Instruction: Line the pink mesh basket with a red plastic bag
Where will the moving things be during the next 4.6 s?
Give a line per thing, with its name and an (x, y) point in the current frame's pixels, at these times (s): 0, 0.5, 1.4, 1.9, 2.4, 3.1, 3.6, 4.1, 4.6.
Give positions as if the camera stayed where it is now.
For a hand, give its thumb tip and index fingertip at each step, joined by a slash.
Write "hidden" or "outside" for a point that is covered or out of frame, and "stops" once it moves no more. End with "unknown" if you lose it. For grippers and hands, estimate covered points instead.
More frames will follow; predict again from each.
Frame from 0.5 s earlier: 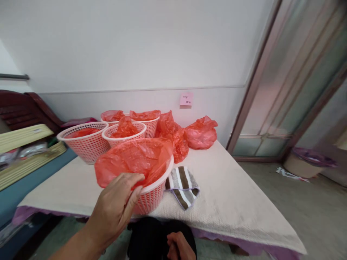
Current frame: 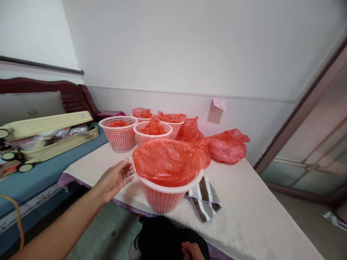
pink mesh basket: (165, 182) (165, 182) (165, 182) (163, 183) (163, 183) (162, 180) (163, 180) (161, 177) (158, 177)
red plastic bag: (168, 162) (168, 162) (163, 158) (165, 159) (164, 159) (164, 163) (163, 165) (164, 163) (161, 166)
left hand: (129, 161)/(131, 163) (135, 154)/(135, 160) (136, 163)/(139, 162) (139, 161)/(140, 160) (133, 158)/(134, 153) (134, 171)/(137, 165) unknown

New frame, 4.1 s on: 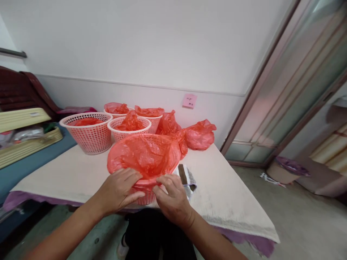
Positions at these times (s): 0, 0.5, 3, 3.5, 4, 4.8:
pink mesh basket: (143, 172) (141, 173) (118, 196) (121, 194) (137, 195) (157, 169)
red plastic bag: (144, 157) (142, 161) (123, 196) (125, 194) (139, 193) (158, 165)
left hand: (140, 190)/(142, 180) (136, 192)/(139, 186) unknown
right hand: (160, 189)/(154, 190) (182, 159)/(185, 165) (167, 178)/(169, 178) (169, 177)/(172, 178) (181, 163)/(178, 151) (188, 158)/(186, 151)

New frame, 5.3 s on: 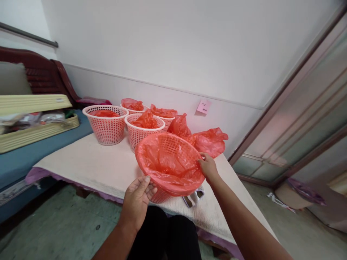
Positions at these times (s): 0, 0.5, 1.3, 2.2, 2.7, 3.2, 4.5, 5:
pink mesh basket: (168, 167) (166, 167) (163, 168) (164, 169) (163, 168) (166, 170) (157, 176) (156, 182)
red plastic bag: (170, 163) (168, 163) (165, 162) (164, 165) (164, 159) (167, 160) (157, 175) (152, 180)
left hand: (150, 177)/(148, 180) (144, 175)/(144, 170) (134, 163)/(134, 158) (128, 177)/(124, 170) (149, 180)/(158, 173) (146, 186)/(159, 173) (174, 159)/(172, 157) (169, 172)/(168, 167)
right hand: (199, 160)/(196, 154) (197, 159)/(194, 153) (196, 158)/(194, 153) (199, 160)/(196, 155) (194, 156)/(191, 157) (184, 176)/(183, 166) (161, 214)/(163, 216) (163, 214)/(163, 224)

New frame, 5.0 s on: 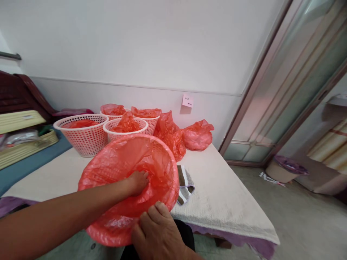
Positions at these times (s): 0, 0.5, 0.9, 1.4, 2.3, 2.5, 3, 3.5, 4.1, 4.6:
pink mesh basket: (130, 189) (135, 186) (144, 170) (138, 171) (138, 172) (139, 171) (141, 183) (144, 178) (139, 170) (130, 169)
red plastic bag: (131, 188) (135, 185) (145, 164) (141, 161) (140, 161) (141, 161) (141, 181) (146, 175) (142, 166) (131, 160)
left hand: (153, 174)/(152, 170) (153, 185)/(151, 179) (129, 180)/(138, 171) (105, 174)/(110, 175) (109, 178)/(109, 181) (98, 158)/(99, 161) (111, 155)/(115, 155) (109, 155)/(113, 157) (112, 158)/(112, 158) (94, 164)/(97, 159)
right hand: (137, 224)/(139, 234) (141, 222)/(144, 228) (158, 193)/(158, 196) (152, 184)/(153, 186) (157, 185)/(153, 187) (157, 187)/(154, 187) (163, 210)/(160, 212) (170, 199)/(168, 198) (163, 186)/(164, 187) (152, 179)/(151, 178)

